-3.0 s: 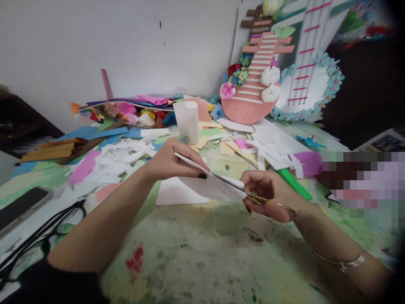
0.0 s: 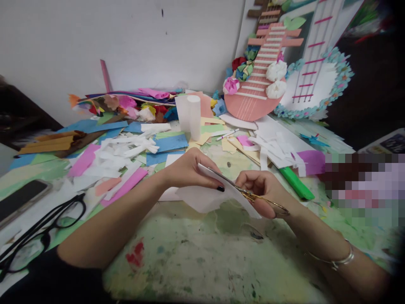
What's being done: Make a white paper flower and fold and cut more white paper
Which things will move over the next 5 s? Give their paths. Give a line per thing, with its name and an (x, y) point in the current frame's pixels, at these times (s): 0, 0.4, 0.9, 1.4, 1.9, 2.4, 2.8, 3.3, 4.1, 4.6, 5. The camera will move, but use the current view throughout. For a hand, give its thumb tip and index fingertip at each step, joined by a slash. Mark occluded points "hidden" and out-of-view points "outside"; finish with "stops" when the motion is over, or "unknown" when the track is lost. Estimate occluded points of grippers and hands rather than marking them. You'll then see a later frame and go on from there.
gold-handled scissors: (249, 196) (253, 191) (251, 192) (250, 194) (248, 193) (259, 163) (260, 160) (274, 168) stops
small white paper sheet: (214, 193) (216, 191) (214, 197) (213, 202) (212, 206) (194, 185) (189, 183) (219, 197) (233, 163) (223, 158) (226, 159)
left hand: (221, 189)/(223, 186) (224, 187)/(225, 185) (230, 192)/(228, 190) (229, 194)/(226, 194) (230, 197)/(229, 195) (203, 173)/(201, 169) (202, 172)/(201, 171) (233, 184)/(228, 182) (235, 158)/(234, 155) (227, 146)/(231, 141) (203, 144)/(206, 144)
right hand: (254, 207)/(239, 195) (280, 211)/(243, 191) (274, 212)/(242, 191) (264, 208)/(240, 192) (259, 208)/(241, 193) (256, 155)/(265, 158) (275, 170)/(269, 169) (236, 183)/(233, 185) (253, 176)/(252, 173) (253, 167)/(250, 162) (256, 163)/(250, 157)

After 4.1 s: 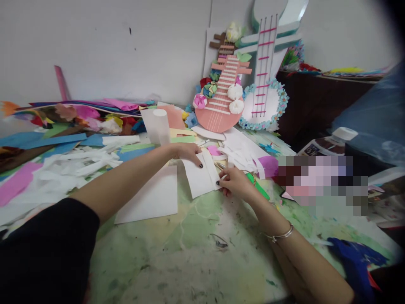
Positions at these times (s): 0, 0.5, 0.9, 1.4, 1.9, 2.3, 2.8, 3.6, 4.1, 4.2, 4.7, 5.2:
white paper sheet with folded edge: (151, 193) (151, 193) (151, 193) (151, 193) (151, 193) (147, 193) (148, 193) (149, 208) (153, 204) stops
left hand: (202, 168)/(202, 165) (197, 157)/(201, 151) (171, 156)/(175, 155) (146, 218)/(154, 206) (135, 219)/(148, 212) (139, 218)/(148, 211) (138, 213)/(148, 210) (135, 236)/(140, 242) (132, 230)/(127, 238) (130, 233)/(126, 240) (130, 232)/(115, 242) (129, 229)/(116, 240)
right hand: (220, 184)/(218, 181) (219, 175)/(217, 171) (221, 171)/(216, 166) (262, 155)/(256, 144) (203, 184)/(196, 171) (178, 218)/(168, 214) (179, 212)/(169, 202) (179, 220)/(174, 226) (182, 215)/(183, 220) (182, 215)/(183, 220) stops

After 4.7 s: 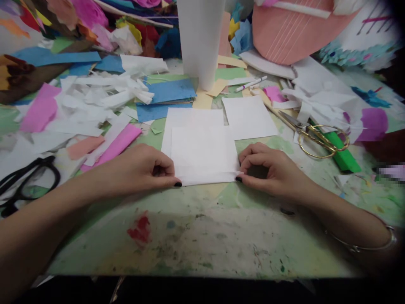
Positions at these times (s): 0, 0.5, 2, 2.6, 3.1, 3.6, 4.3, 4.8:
left hand: (180, 180)/(164, 187) (177, 176)/(164, 185) (176, 176)/(178, 174) (178, 176)/(188, 176) (175, 180)/(198, 179) (176, 181)/(203, 179) (149, 183)/(162, 192) (169, 187)/(169, 192)
right hand: (241, 176)/(244, 179) (241, 175)/(244, 178) (240, 175)/(243, 174) (240, 173)/(242, 172) (242, 171)/(241, 168) (233, 188)/(217, 182) (240, 183)/(241, 189) (245, 182)/(242, 190)

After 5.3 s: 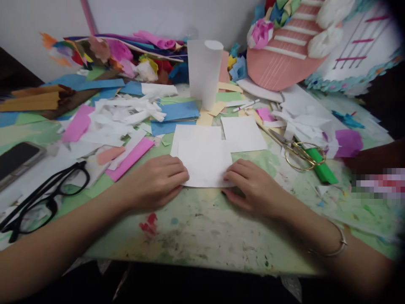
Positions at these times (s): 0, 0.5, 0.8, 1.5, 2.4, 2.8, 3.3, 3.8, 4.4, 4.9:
gold-handled scissors: (293, 150) (293, 150) (293, 150) (293, 150) (293, 150) (293, 150) (293, 150) (288, 147) (301, 158) (297, 166)
white paper sheet with folded edge: (204, 163) (207, 166) (203, 165) (207, 161) (217, 166) (215, 168) (221, 158) (219, 163) (221, 154) (222, 156)
left hand: (183, 180)/(186, 183) (193, 174)/(196, 175) (186, 161)/(185, 161) (199, 116)/(196, 131) (236, 150)/(235, 153) (220, 142)/(218, 142) (221, 128)/(216, 127) (230, 152)/(232, 145) (238, 133)/(236, 134) (237, 137)/(236, 138)
right hand: (226, 188)/(226, 184) (222, 183)/(219, 182) (233, 175)/(229, 176) (252, 180)/(254, 192) (258, 163)/(261, 171) (260, 166)/(261, 174) (263, 156)/(264, 163) (302, 155)/(302, 144) (304, 150)/(282, 164) (308, 143)/(282, 182)

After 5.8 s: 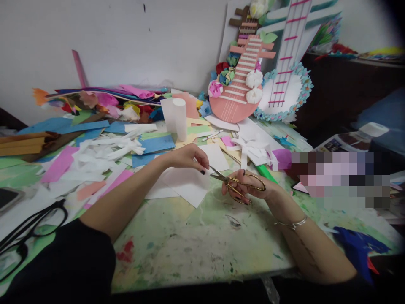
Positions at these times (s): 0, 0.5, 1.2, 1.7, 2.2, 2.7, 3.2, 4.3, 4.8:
gold-handled scissors: (233, 182) (226, 181) (224, 181) (225, 181) (229, 175) (229, 178) (227, 181) (232, 176) (231, 177)
white paper sheet with folded edge: (192, 183) (191, 184) (192, 186) (192, 186) (195, 180) (197, 182) (198, 184) (200, 174) (198, 168)
left hand: (205, 172)/(208, 171) (207, 175)/(213, 169) (209, 177)/(217, 174) (209, 177)/(217, 171) (202, 169)/(209, 161) (206, 171)/(215, 163) (206, 175)/(217, 168) (196, 162)/(202, 151) (191, 152)/(200, 141)
right hand: (237, 173)/(227, 195) (233, 177)/(222, 193) (230, 179)/(220, 192) (224, 181)/(218, 191) (235, 174)/(220, 184) (238, 177)/(220, 189) (235, 182)/(217, 192) (239, 177)/(221, 185) (244, 182)/(219, 187)

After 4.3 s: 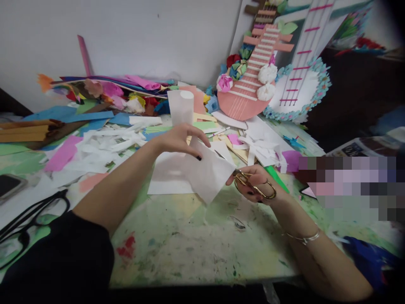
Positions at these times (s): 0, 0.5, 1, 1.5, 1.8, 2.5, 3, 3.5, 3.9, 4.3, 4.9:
white paper sheet with folded edge: (206, 172) (205, 166) (204, 166) (210, 166) (210, 166) (210, 165) (208, 165) (212, 169) (209, 167) (215, 171) (212, 165)
left hand: (203, 160)/(210, 148) (198, 149)/(208, 137) (206, 158)/(210, 152) (215, 158)/(210, 156) (214, 158)/(212, 157) (214, 158)/(208, 156) (212, 155)/(209, 150) (217, 156)/(217, 154) (216, 153)/(215, 147) (220, 157)/(216, 154) (216, 145)/(216, 126)
right hand: (250, 179)/(228, 186) (257, 185)/(226, 187) (258, 185)/(221, 185) (264, 186)/(223, 183) (260, 188)/(226, 184) (241, 187)/(223, 187) (253, 186)/(222, 185) (260, 183)/(225, 189) (259, 181)/(223, 187) (260, 183)/(231, 191) (256, 177)/(238, 188)

